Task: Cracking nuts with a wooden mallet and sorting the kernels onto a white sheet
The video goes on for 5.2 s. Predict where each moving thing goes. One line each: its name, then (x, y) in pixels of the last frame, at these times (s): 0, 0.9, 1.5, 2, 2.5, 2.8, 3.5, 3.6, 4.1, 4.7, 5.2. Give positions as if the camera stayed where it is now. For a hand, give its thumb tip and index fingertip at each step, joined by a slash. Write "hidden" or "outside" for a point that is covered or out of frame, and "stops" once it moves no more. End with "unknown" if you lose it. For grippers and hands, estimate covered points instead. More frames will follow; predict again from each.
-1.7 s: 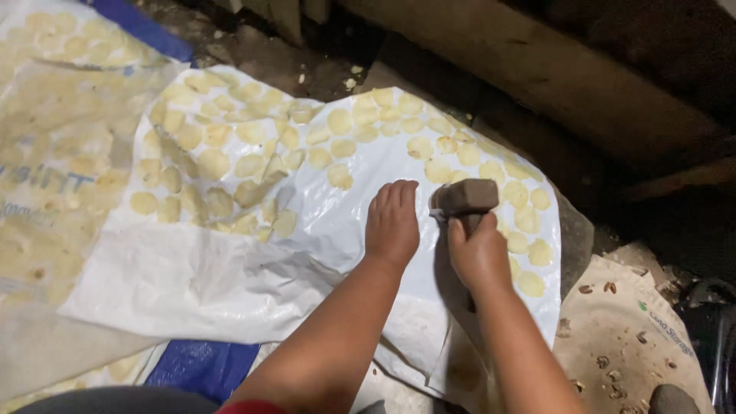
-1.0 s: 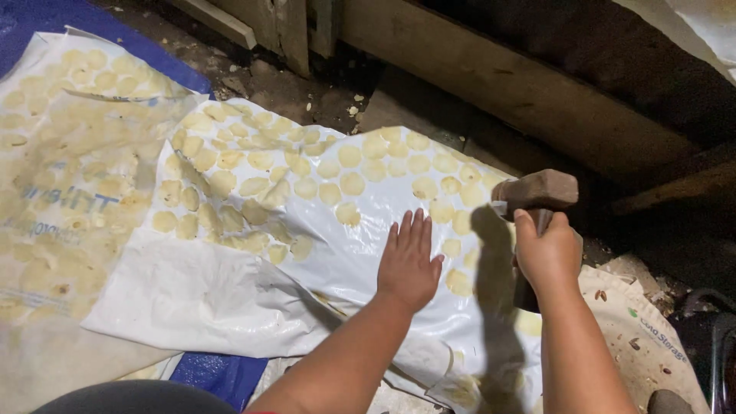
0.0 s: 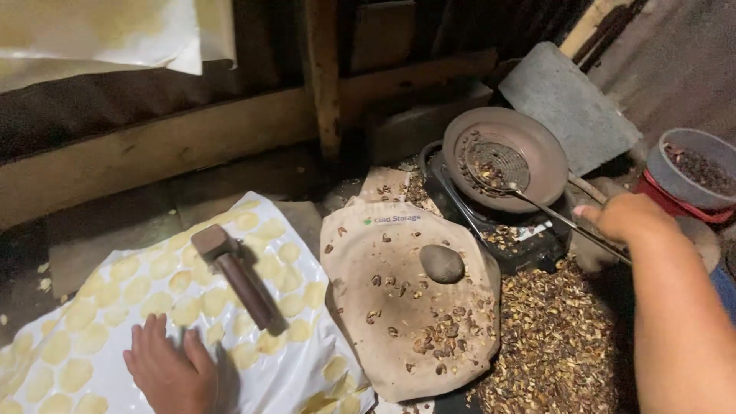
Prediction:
round grey stone: (442, 263) (442, 263) (440, 262) (438, 261) (448, 264) (425, 267) (419, 283) (424, 280) (415, 271) (396, 286) (410, 282)
handful of nut kernels: hidden (501, 155) (464, 235) (398, 286) (403, 280) (381, 277) (375, 281) (370, 282) (362, 279) (369, 284) (375, 289)
left hand: (193, 335)/(162, 321) (450, 305)/(432, 276) (395, 253)/(418, 244) (377, 296)/(379, 286) (410, 289)/(406, 284) (393, 291)/(392, 281) (395, 291)/(389, 287) (392, 289)/(387, 283) (384, 290)/(381, 285) (382, 295)/(377, 280) (393, 288)/(385, 285)
right hand: (578, 206)/(605, 186) (487, 174)/(491, 167) (434, 248)/(421, 247) (439, 285)/(426, 248) (442, 281)/(441, 258) (420, 281)/(421, 252) (418, 293)/(421, 273) (425, 289)/(424, 268) (412, 277)/(417, 257) (400, 299)/(392, 276) (409, 290)/(405, 267)

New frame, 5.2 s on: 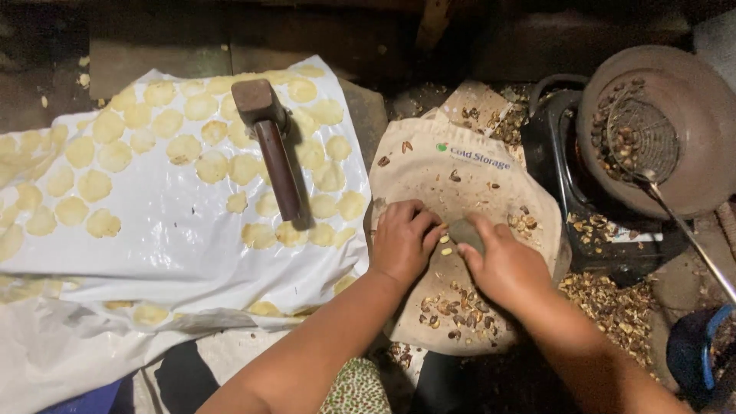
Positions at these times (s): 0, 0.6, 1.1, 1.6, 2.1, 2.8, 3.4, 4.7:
round grey stone: (467, 235) (461, 223) (436, 231) (445, 239) (452, 221) (420, 230) (472, 206) (504, 213)
handful of nut kernels: (444, 241) (429, 252) (429, 252) (429, 252) (429, 252) (429, 252) (429, 252) (512, 271)
left hand: (442, 230)/(435, 223) (423, 226)/(424, 213) (417, 233)/(418, 216) (428, 231)/(425, 224) (414, 232)/(415, 229) (404, 238)/(402, 216) (418, 239)/(416, 227) (443, 231)/(437, 232)
right hand: (464, 245)/(469, 216) (457, 233)/(466, 207) (438, 248)/(437, 218) (446, 257)/(450, 228) (449, 233)/(459, 206) (422, 247)/(422, 215) (466, 224)/(470, 190) (492, 271)/(489, 265)

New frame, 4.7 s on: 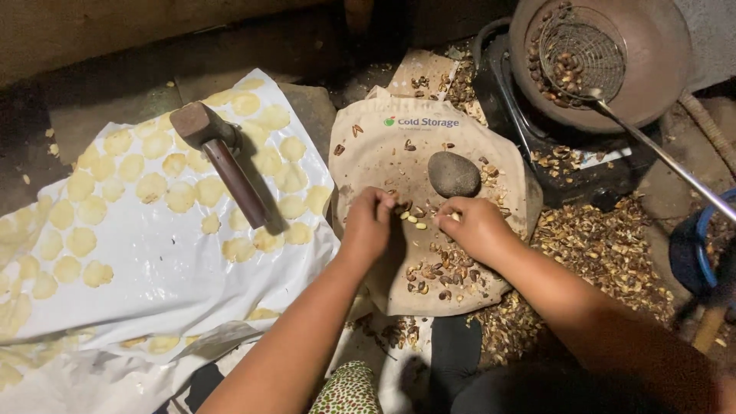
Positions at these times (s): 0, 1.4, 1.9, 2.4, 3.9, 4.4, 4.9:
brown square-headed mallet: (219, 154) (219, 154) (219, 154) (219, 154) (155, 215) (171, 228) (154, 242)
handful of nut kernels: (416, 219) (313, 231) (265, 306) outside hidden hidden hidden
left hand: (393, 202)/(389, 204) (345, 216)/(362, 212) (345, 236)/(363, 231) (317, 250)/(330, 234) (161, 238)/(164, 230) (136, 238)/(145, 230) (133, 223)/(136, 214)
right hand: (444, 228)/(442, 223) (383, 243)/(379, 229) (335, 251)/(337, 223) outside (160, 224)/(200, 215) (176, 244)/(207, 222) (167, 253)/(191, 221)

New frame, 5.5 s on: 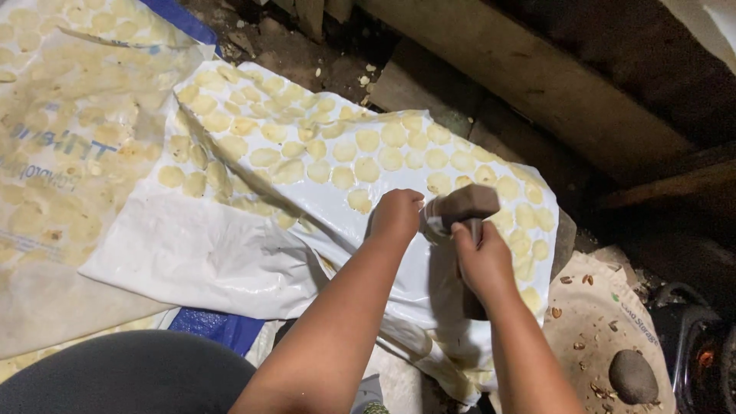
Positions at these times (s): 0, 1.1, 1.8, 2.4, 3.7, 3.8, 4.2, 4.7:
brown square-headed mallet: (467, 222) (483, 186) (471, 199) (558, 132) (426, 196) (431, 185) (432, 190) (401, 194)
handful of nut kernels: hidden hidden (351, 175) hidden (342, 162) hidden hidden hidden
left hand: (418, 206)/(422, 200) (411, 206)/(416, 196) (333, 147)/(352, 145) (401, 196)/(416, 188) (328, 152)/(353, 149) (350, 158)/(365, 159) (377, 193)/(381, 187) (350, 170)/(349, 160)
right hand: (451, 229)/(470, 240) (457, 191)/(471, 205) (455, 206)/(469, 218) (541, 142)/(557, 154) (413, 204)/(433, 208) (412, 195)/(432, 205) (419, 197)/(437, 206) (389, 204)/(414, 204)

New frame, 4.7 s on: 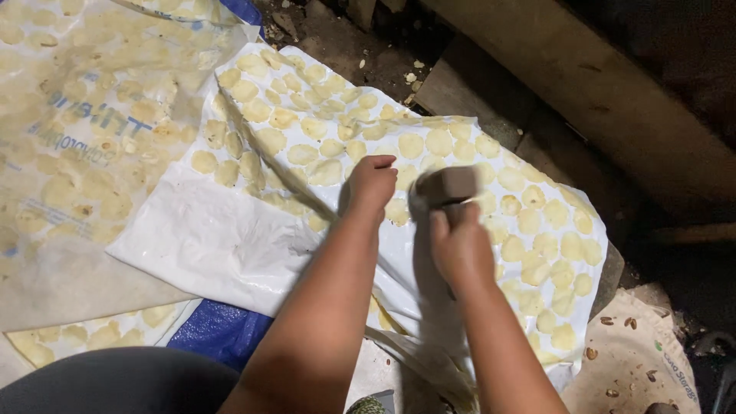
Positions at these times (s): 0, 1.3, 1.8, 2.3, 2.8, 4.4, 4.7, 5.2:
brown square-headed mallet: (450, 205) (462, 185) (482, 229) (573, 258) (563, 262) (572, 240) (572, 236) (555, 246)
white plastic sheet with flattened kernels: (357, 216) (357, 216) (357, 216) (388, 201) (389, 208) (419, 234) (419, 234) (381, 206)
left hand: (392, 172)/(392, 161) (392, 171)/(390, 148) (428, 169)/(405, 138) (431, 116)/(428, 85) (521, 185)/(514, 147) (345, 208)/(347, 197) (169, 106)/(163, 103) (203, 155)/(184, 156)
right hand: (435, 215)/(461, 216) (443, 197)/(462, 206) (470, 234)/(477, 247) (563, 261)/(577, 272) (544, 262)/(556, 281) (562, 249)/(578, 263) (557, 246)/(574, 259) (539, 251)/(558, 255)

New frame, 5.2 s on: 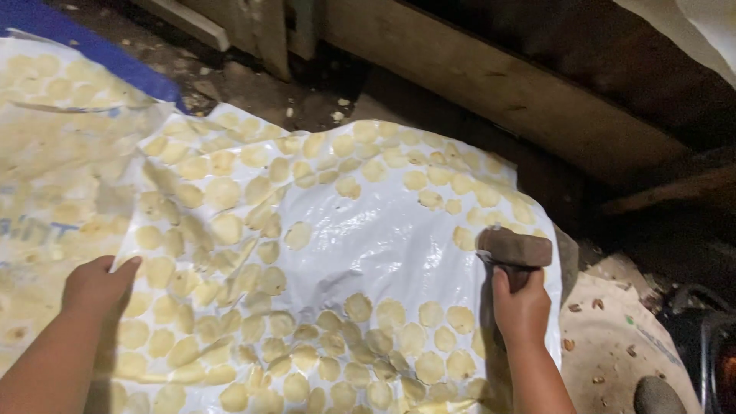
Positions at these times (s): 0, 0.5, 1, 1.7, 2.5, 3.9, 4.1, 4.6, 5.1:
brown square-headed mallet: (515, 263) (455, 277) (463, 282) (459, 276) stops
white plastic sheet with flattened kernels: (333, 270) (352, 256) (332, 260) (573, 339) stops
left hand: (135, 261)/(115, 266) (187, 194)/(179, 172) (419, 226)/(421, 191) (361, 264)/(371, 209) outside outside/(658, 406) outside outside outside
right hand: (500, 276)/(520, 273) (454, 292)/(470, 286) (456, 302)/(471, 299) outside outside outside outside outside outside

